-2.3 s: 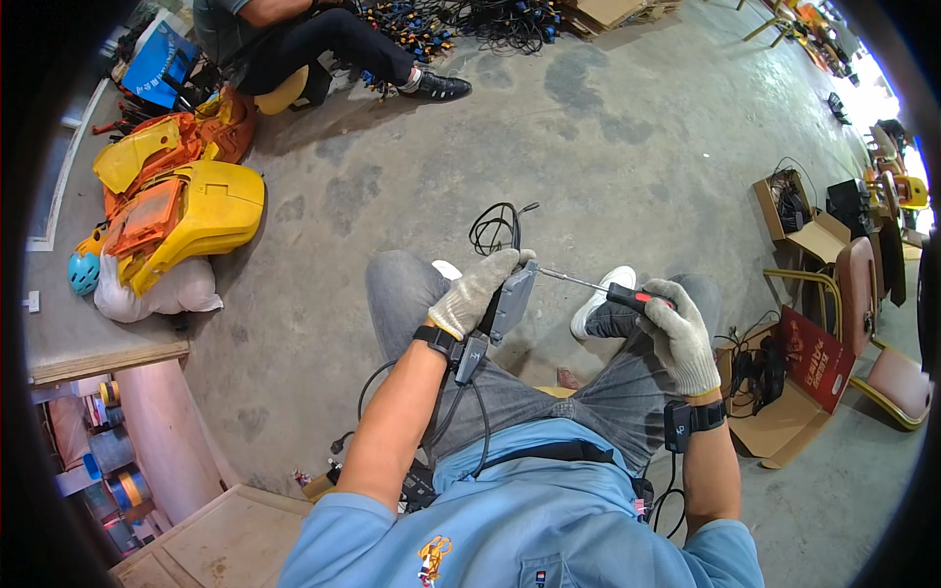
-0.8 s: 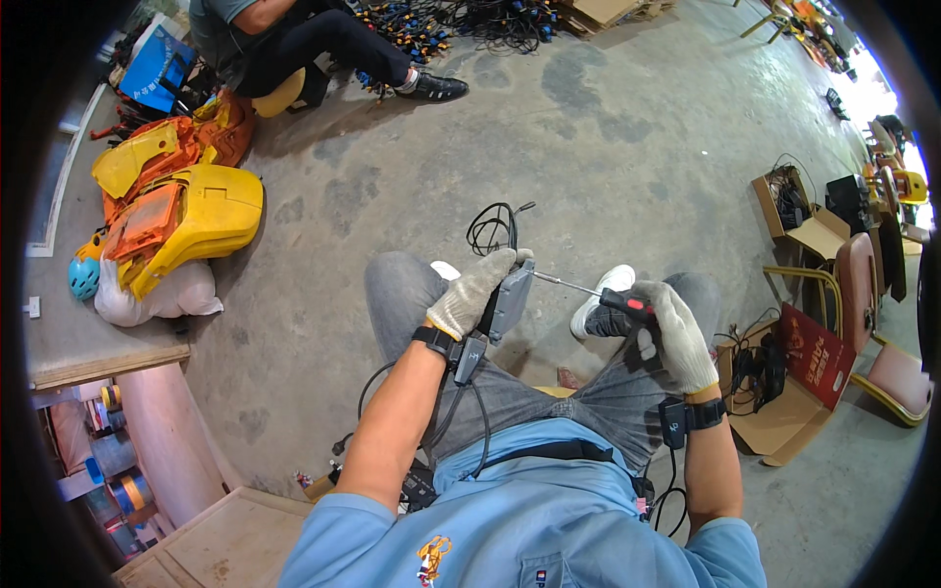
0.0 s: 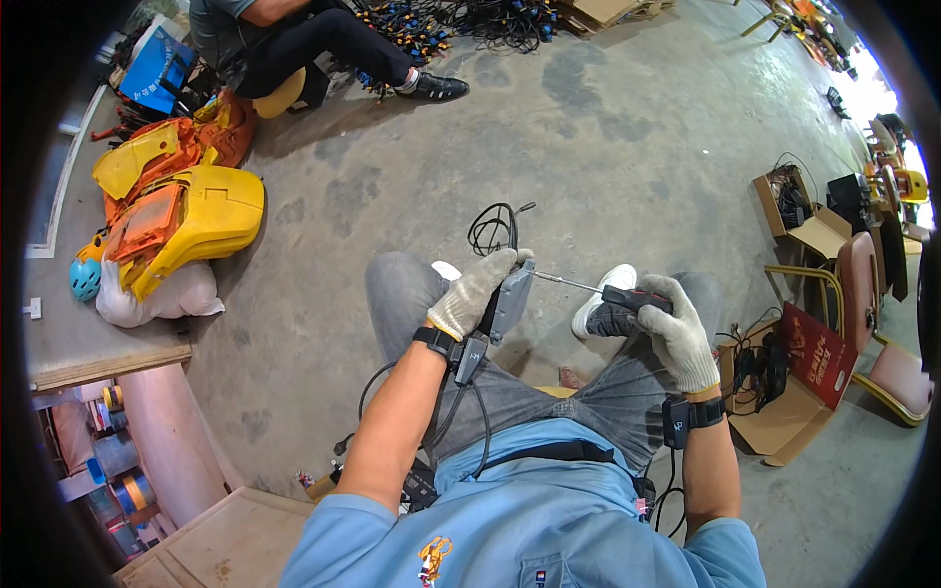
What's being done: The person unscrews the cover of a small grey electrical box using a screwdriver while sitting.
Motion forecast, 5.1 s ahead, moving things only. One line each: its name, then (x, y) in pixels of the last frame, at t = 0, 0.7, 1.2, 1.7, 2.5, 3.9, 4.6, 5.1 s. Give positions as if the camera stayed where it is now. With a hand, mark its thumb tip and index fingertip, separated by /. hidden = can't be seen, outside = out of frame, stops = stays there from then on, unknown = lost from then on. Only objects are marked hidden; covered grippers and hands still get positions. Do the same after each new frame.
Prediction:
screwdriver with black and red handle: (604, 291) (602, 297) (603, 296) (604, 294) (592, 253) (589, 266) (602, 263) (557, 255)
left hand: (511, 254)/(531, 256) (510, 254)/(529, 257) (512, 255)/(529, 258) (512, 256)/(530, 258) (530, 256)/(547, 262) (522, 252)/(531, 259) (515, 256)/(522, 255) (499, 240)/(536, 273)
right hand: (649, 296)/(638, 285) (649, 304)/(635, 299) (650, 296)/(636, 294) (644, 312)/(639, 291) (566, 279)/(575, 278) (568, 283)/(576, 286) (581, 281)/(585, 285) (540, 284)/(540, 263)

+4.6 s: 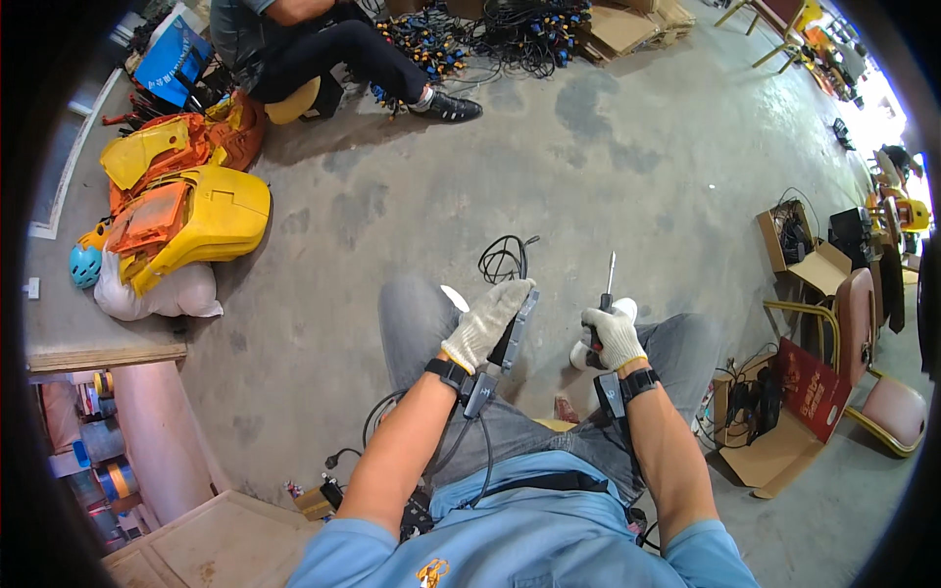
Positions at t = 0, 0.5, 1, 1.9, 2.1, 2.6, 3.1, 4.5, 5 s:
grey and black electrical box with cable: (515, 328) (524, 337) (534, 339) (506, 292) (509, 291) stops
screwdriver with black and red handle: (606, 297) (564, 291) (574, 289) (571, 342) (569, 348) (569, 347) stops
left hand: (523, 290)/(528, 287) (509, 274)/(543, 307) (524, 297)/(553, 302) (523, 302)/(511, 277) (522, 309)/(506, 268) (527, 304)/(509, 269) (528, 308)/(514, 271) (523, 312)/(509, 277) (519, 313)/(507, 280)
right hand: (584, 313)/(587, 317) (547, 320)/(547, 297) (559, 323)/(555, 296) (588, 373)/(580, 342) (586, 375)/(576, 348) (589, 366)/(571, 350) (601, 352)/(577, 367) (596, 355)/(588, 334) (587, 365)/(584, 343)

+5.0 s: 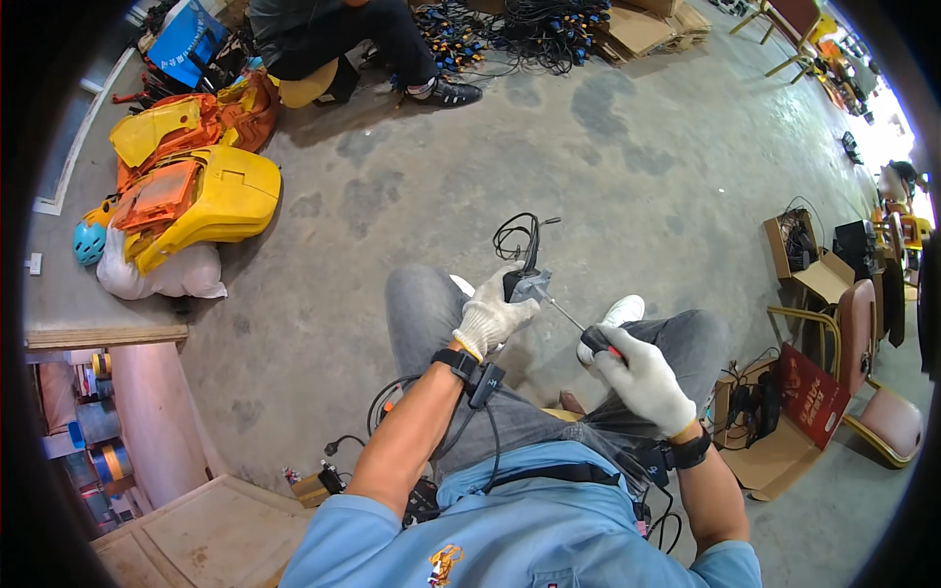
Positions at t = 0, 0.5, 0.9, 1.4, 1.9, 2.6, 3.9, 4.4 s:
screwdriver with black and red handle: (587, 332) (592, 324) (590, 320) (588, 319) (590, 317) (593, 309) stops
right hand: (600, 356)/(598, 335) (639, 322)/(611, 336) (619, 339)/(619, 318) (620, 338)/(616, 327) (624, 337)/(622, 325) (640, 321)/(643, 303) stops

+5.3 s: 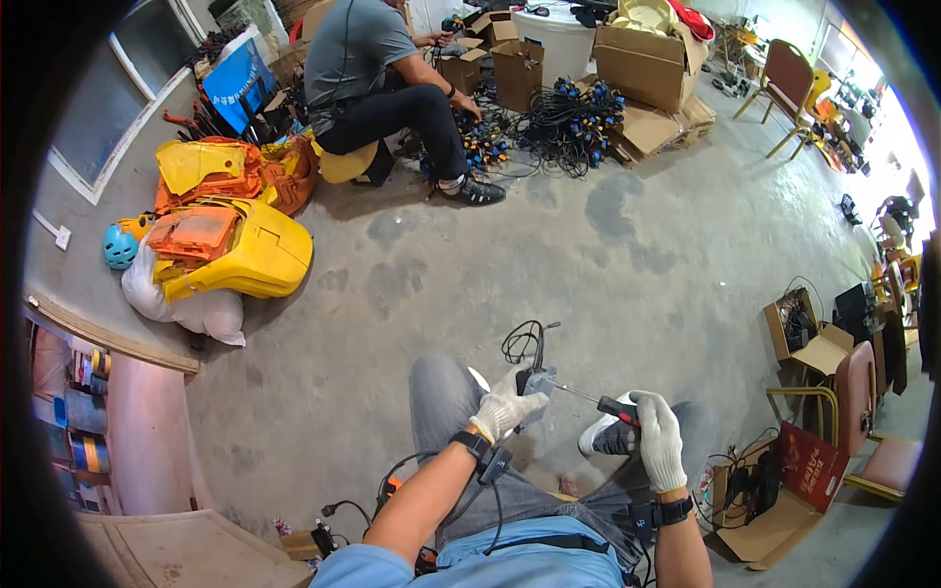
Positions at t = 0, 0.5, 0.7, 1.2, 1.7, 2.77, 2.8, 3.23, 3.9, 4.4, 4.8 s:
grey and black electrical box with cable: (535, 390) (535, 391) (535, 385) (535, 388) (534, 387) (568, 406) (569, 407) (578, 412) (563, 430) (549, 433) (545, 438)
screwdriver with black and red handle: (600, 403) (599, 407) (602, 399) (604, 401) (603, 403) (613, 385) (613, 385) (612, 389) (602, 402) (598, 404) (583, 410)
left hand: (547, 396)/(530, 365) (545, 400)/(530, 366) (546, 392)/(534, 364) (541, 397)/(532, 370) (544, 399)/(526, 363) (575, 417)/(572, 379) (577, 418)/(576, 381) (582, 420)/(581, 383) (579, 439)/(589, 431) (563, 445)/(567, 401) (561, 448)/(569, 402)
right hand: (643, 403)/(633, 402) (644, 406)/(628, 413) (635, 417)/(639, 398) (641, 409)/(639, 397) (640, 412)/(636, 399) (593, 404)/(594, 400) (592, 403)/(592, 398) (591, 406)/(589, 399) (580, 415)/(575, 409) (577, 424)/(582, 420) (571, 429)/(574, 407)

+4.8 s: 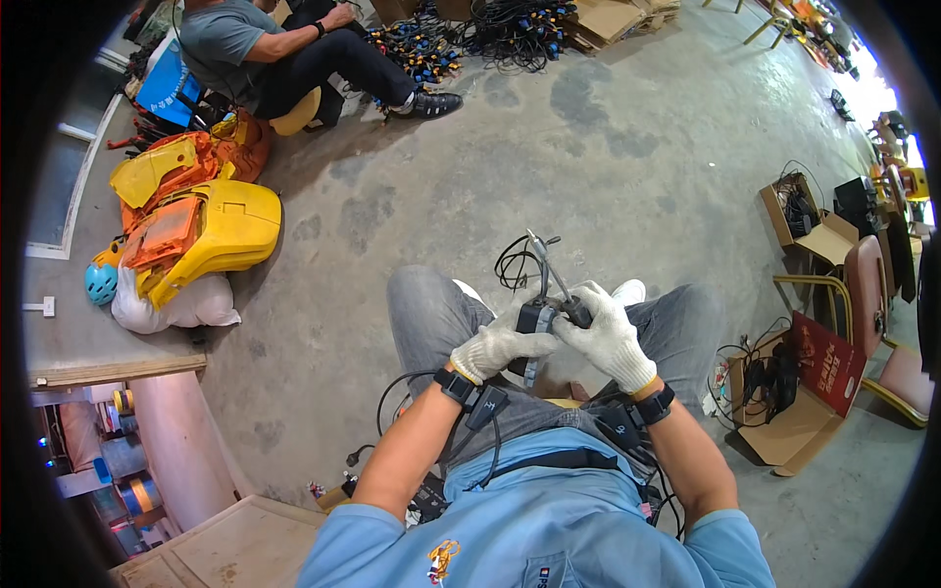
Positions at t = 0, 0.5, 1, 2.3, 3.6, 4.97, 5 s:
grey and black electrical box with cable: (534, 338) (531, 344) (532, 358) (558, 334) (557, 330) (489, 321) (490, 321)
screwdriver with black and red handle: (569, 301) (564, 305) (568, 316) (585, 299) (586, 302) (602, 310) (602, 311)
left hand: (552, 347)/(555, 295) (551, 349)/(554, 299) (552, 370)/(563, 334) (558, 370)/(565, 281) (551, 367)/(569, 278) (494, 317)/(499, 275) (493, 316)/(498, 275)
right hand: (559, 324)/(559, 299) (562, 329)/(564, 307) (569, 343)/(567, 319) (572, 330)/(560, 326) (572, 341)/(560, 335) (642, 344)/(633, 309) (647, 338)/(637, 308)

